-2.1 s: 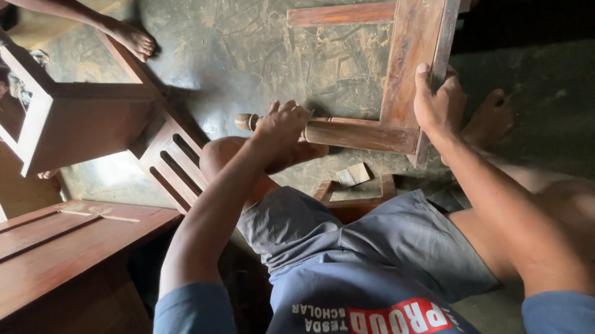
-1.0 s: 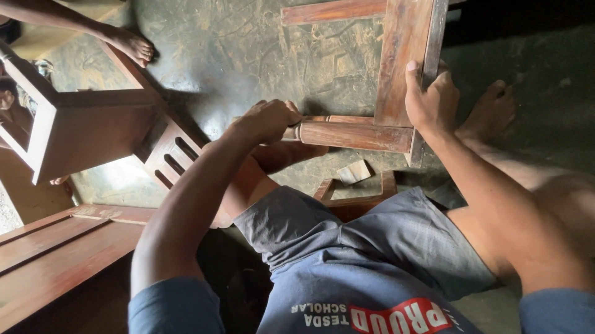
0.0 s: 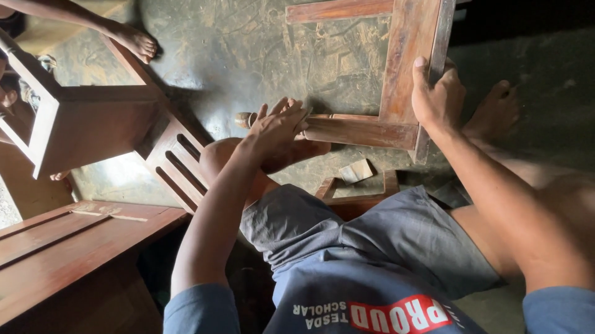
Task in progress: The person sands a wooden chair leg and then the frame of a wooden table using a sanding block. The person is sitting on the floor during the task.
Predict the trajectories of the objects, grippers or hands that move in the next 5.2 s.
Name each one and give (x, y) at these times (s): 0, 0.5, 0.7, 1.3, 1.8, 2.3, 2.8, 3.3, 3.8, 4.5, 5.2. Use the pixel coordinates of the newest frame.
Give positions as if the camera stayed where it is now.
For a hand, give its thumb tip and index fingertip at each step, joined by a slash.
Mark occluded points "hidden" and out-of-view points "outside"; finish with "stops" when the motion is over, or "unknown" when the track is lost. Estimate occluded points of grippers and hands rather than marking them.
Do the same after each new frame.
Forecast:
small sanding block: (299, 116) (300, 117) (295, 126) (296, 117) (305, 144) (303, 143) (303, 144) (309, 141) (305, 110) (293, 123) (279, 138)
left hand: (303, 123)/(308, 109) (308, 126)/(308, 112) (297, 134)/(302, 120) (301, 122)/(301, 108) (285, 136)/(302, 138) (285, 135)/(301, 127) (293, 147)/(300, 134) (299, 133)/(311, 117) (294, 118)/(309, 103) (299, 131)/(308, 121) (253, 130)/(266, 130)

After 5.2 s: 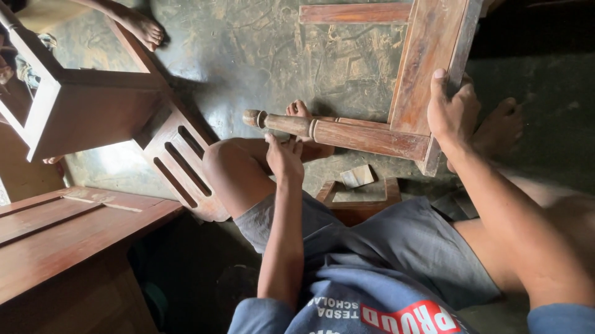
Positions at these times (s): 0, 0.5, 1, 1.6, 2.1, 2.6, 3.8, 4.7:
small sanding block: (288, 138) (280, 135) (284, 132) (269, 121) (274, 132) (279, 131) (274, 133) (277, 114)
left hand: (263, 128)/(274, 129) (259, 128)/(276, 116) (267, 125)/(276, 113) (266, 118)/(273, 134) (275, 136)/(261, 117) (257, 118)/(269, 114) (251, 130)/(281, 111) (254, 112)/(277, 117)
right hand: (437, 70)/(453, 78) (441, 70)/(448, 87) (442, 69)/(449, 83) (443, 70)/(450, 81) (441, 71)/(452, 82) (443, 72)/(453, 87) (443, 72)/(461, 90) (441, 73)/(457, 88)

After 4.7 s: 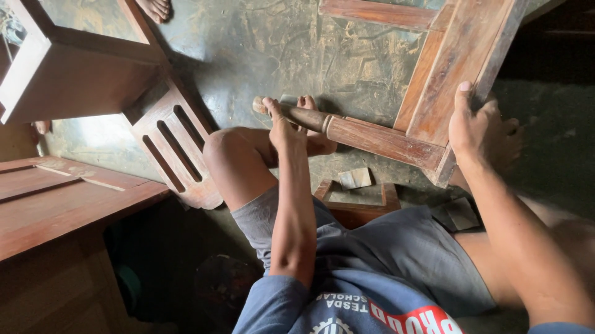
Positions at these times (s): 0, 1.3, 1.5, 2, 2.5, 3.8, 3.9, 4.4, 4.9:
small sanding block: (288, 104) (270, 110) (270, 101) (273, 111) (269, 96) (276, 96) (284, 95) (278, 97) (271, 100)
left hand: (266, 98)/(287, 107) (280, 121)/(276, 107) (274, 115)/(275, 103) (273, 121)/(276, 111) (294, 125)/(271, 89) (276, 102)/(287, 100) (277, 101)/(285, 102) (271, 103)/(272, 117) (275, 110)/(280, 95)

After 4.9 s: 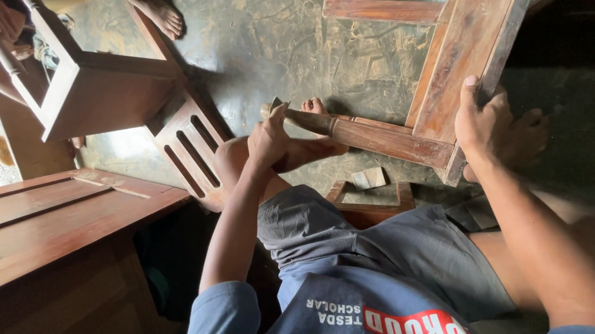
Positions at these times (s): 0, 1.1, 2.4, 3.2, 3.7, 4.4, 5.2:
wooden chair with worn finish: (456, 61) (457, 60) (460, 55) (458, 50) (463, 55) (460, 56) (464, 52)
small sanding block: (278, 107) (262, 134) hidden (277, 114) (275, 114) (259, 117) (275, 113)
left hand: (281, 117)/(287, 101) (281, 157)/(265, 124) (271, 114)/(273, 119) (289, 127)/(285, 108) (288, 126)/(284, 110) (264, 131)/(260, 105) (274, 115)/(280, 119)
right hand: (475, 77)/(482, 87) (476, 75)/(483, 82) (476, 74)/(489, 90) (478, 74)/(493, 100) (478, 76)/(495, 95) (475, 76)/(485, 101) (481, 75)/(490, 92)

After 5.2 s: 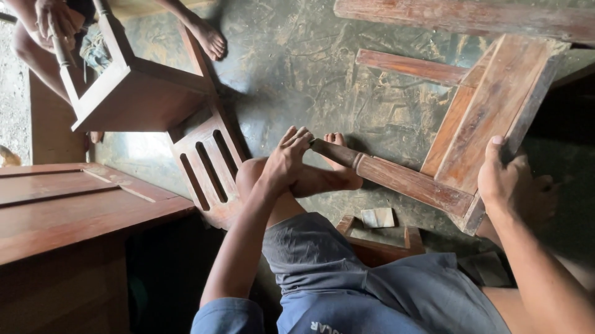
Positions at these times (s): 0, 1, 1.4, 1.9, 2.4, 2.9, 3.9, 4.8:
small sanding block: (305, 141) (311, 134) (295, 137) (294, 147) (294, 141) (302, 141) (294, 133) (309, 153)
left hand: (304, 143)/(309, 148) (303, 139)/(310, 144) (302, 141)/(284, 137) (294, 143)/(306, 141) (303, 142)/(286, 137) (305, 154)/(295, 135) (312, 142)/(287, 137) (311, 156)/(313, 151)

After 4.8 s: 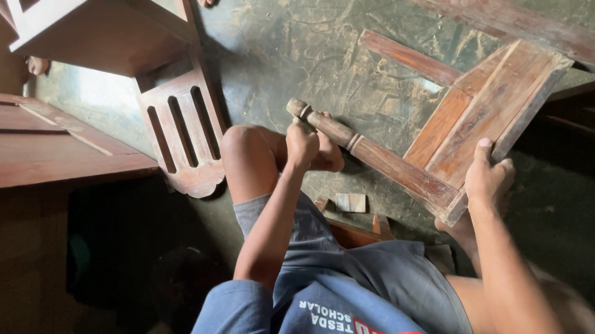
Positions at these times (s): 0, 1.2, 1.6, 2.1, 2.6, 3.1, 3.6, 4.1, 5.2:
wooden chair with worn finish: (483, 116) (486, 111) (483, 109) (484, 111) (484, 108) (482, 107) (480, 113) (485, 107) (454, 145)
small sanding block: (303, 123) hidden (300, 98) (295, 108) (291, 116) (294, 110) (302, 103) hidden (370, 173)
left hand: (306, 126)/(307, 121) (297, 108)/(296, 113) (311, 119)/(296, 98) (307, 129)/(306, 126) (303, 125)/(286, 124) (301, 112)/(306, 111) (303, 111)/(300, 96) (316, 125)/(304, 101) (368, 175)/(365, 175)
right hand: (488, 138)/(492, 163) (490, 137)/(491, 163) (488, 136)/(491, 160) (488, 138)/(491, 161) (487, 137)/(494, 160) (486, 137)/(492, 160) (486, 134)/(487, 160) (490, 135)/(494, 158) (442, 170)/(452, 176)

